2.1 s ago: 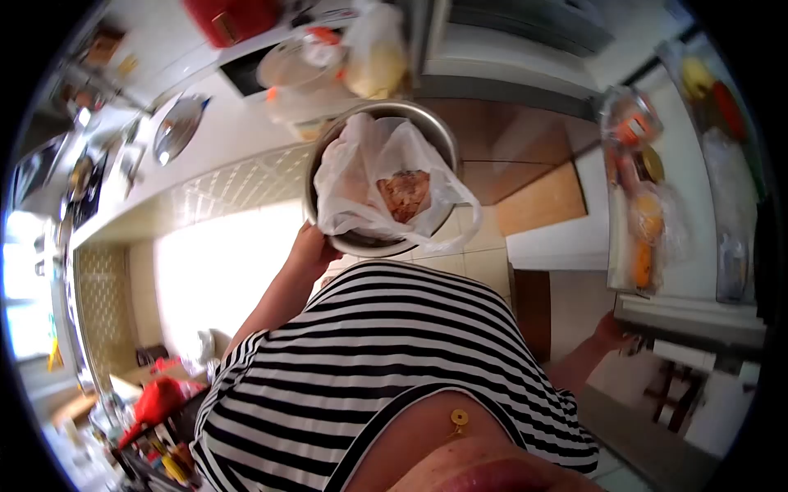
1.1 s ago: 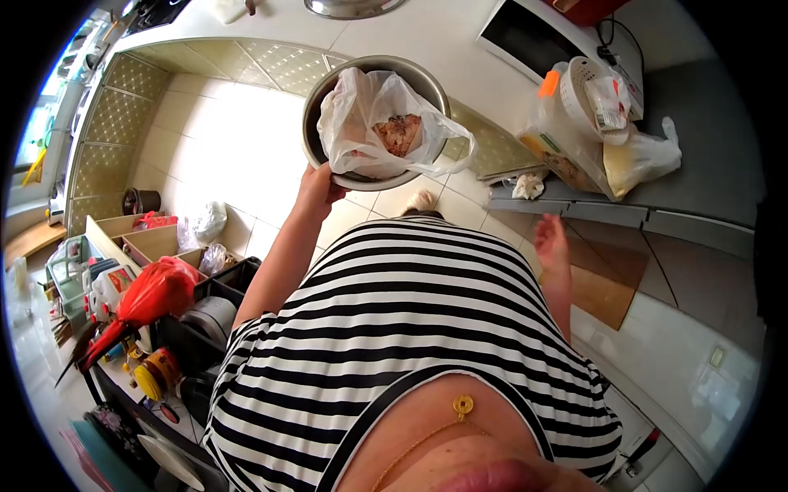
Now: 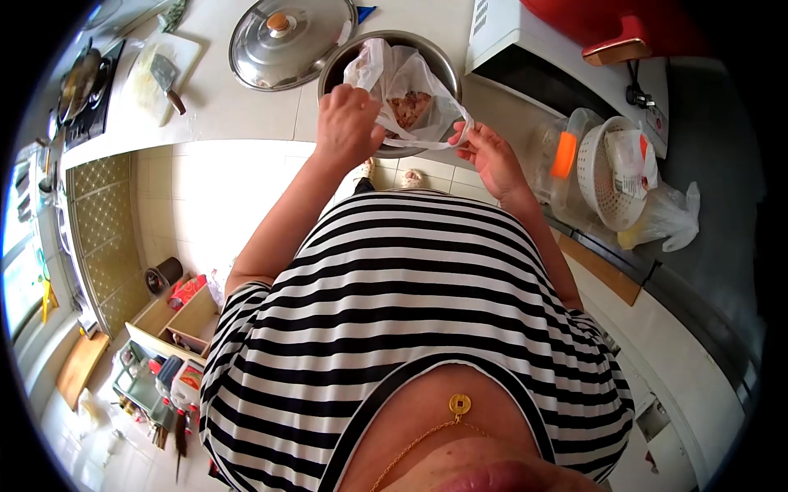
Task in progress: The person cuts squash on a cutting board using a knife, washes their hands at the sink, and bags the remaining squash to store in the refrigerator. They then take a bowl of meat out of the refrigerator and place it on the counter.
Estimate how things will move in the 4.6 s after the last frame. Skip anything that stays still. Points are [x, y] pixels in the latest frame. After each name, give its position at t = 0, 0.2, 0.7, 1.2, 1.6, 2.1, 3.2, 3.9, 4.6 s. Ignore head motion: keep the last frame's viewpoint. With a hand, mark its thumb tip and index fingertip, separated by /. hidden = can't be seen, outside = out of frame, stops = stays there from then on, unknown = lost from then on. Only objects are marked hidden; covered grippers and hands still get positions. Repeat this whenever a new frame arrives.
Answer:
stainless steel bowl: [390, 93] [390, 93] [390, 93] [390, 93] [390, 93] [390, 93] [390, 93] [356, 93] [370, 92]
white plastic bag of meat: [400, 96] [400, 99] [390, 96] [384, 78] [377, 71] [373, 71] [450, 51] [377, 83] [384, 81]
left hand: [372, 121]/[376, 105] [363, 108]/[367, 96] [326, 63]/[339, 61] [281, 27]/[305, 6] [239, 59]/[256, 35] [221, 94]/[231, 73] [238, 66]/[242, 51] [346, 128]/[345, 122] [349, 127]/[346, 120]
right hand: [472, 131]/[456, 128] [469, 131]/[452, 125] [461, 105]/[444, 94] [485, 62]/[464, 44] [492, 39]/[467, 17] [484, 3]/outside outside [403, 17]/[388, 30] [478, 98]/[480, 82]

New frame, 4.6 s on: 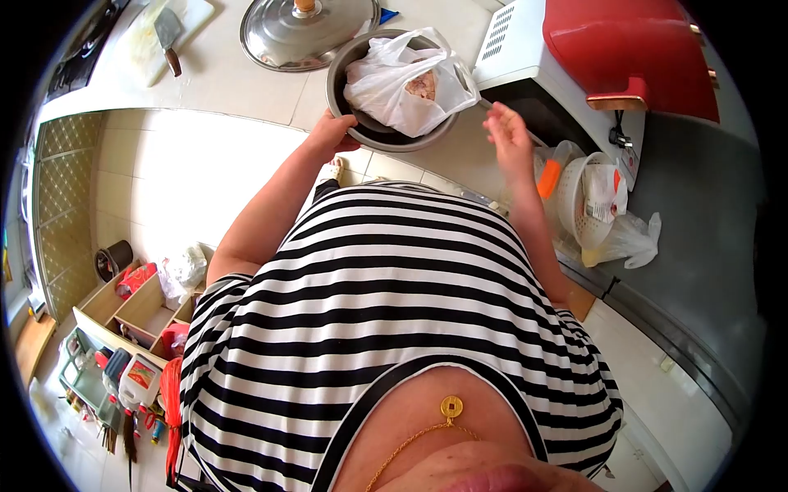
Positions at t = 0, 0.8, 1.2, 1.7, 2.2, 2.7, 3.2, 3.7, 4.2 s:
stainless steel bowl: [394, 91] [394, 93] [396, 92] [396, 89] [408, 50] [434, 8] stops
white plastic bag of meat: [400, 84] [403, 76] [403, 62] [407, 78] [426, 39] outside stops
left hand: [356, 121]/[352, 114] [360, 128]/[348, 119] [360, 128]/[354, 121] [367, 125]/[358, 126] [381, 83]/[383, 85] [415, 45]/[400, 46] [292, 274]/[278, 271] [262, 288]/[258, 289] [302, 318]/[305, 322]
right hand: [493, 118]/[495, 104] [435, 105]/[439, 114] [446, 68]/[444, 78] [454, 160]/[452, 150] [485, 193]/[481, 184] [496, 194]/[491, 183] [428, 171]/[421, 154] [280, 178]/[273, 160] [204, 224]/[196, 215]

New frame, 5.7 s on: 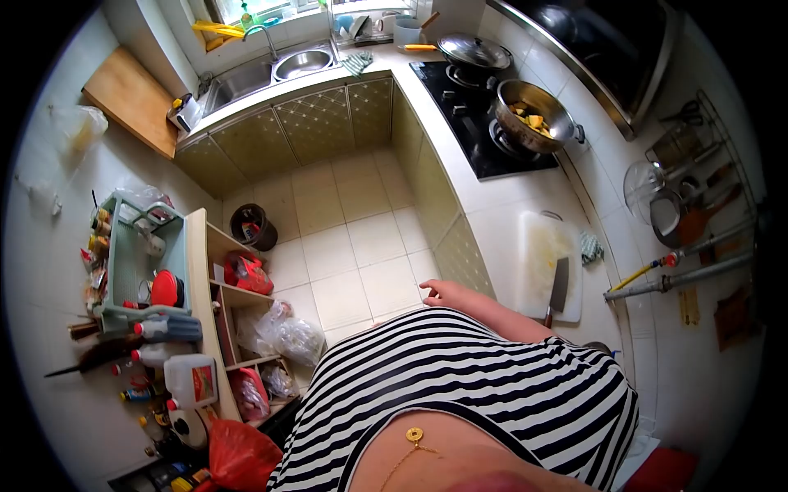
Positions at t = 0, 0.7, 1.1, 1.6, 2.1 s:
left hand: [328, 379]/[319, 378] [169, 41]/outside outside outside outside
right hand: [426, 302]/[423, 288] outside outside outside outside

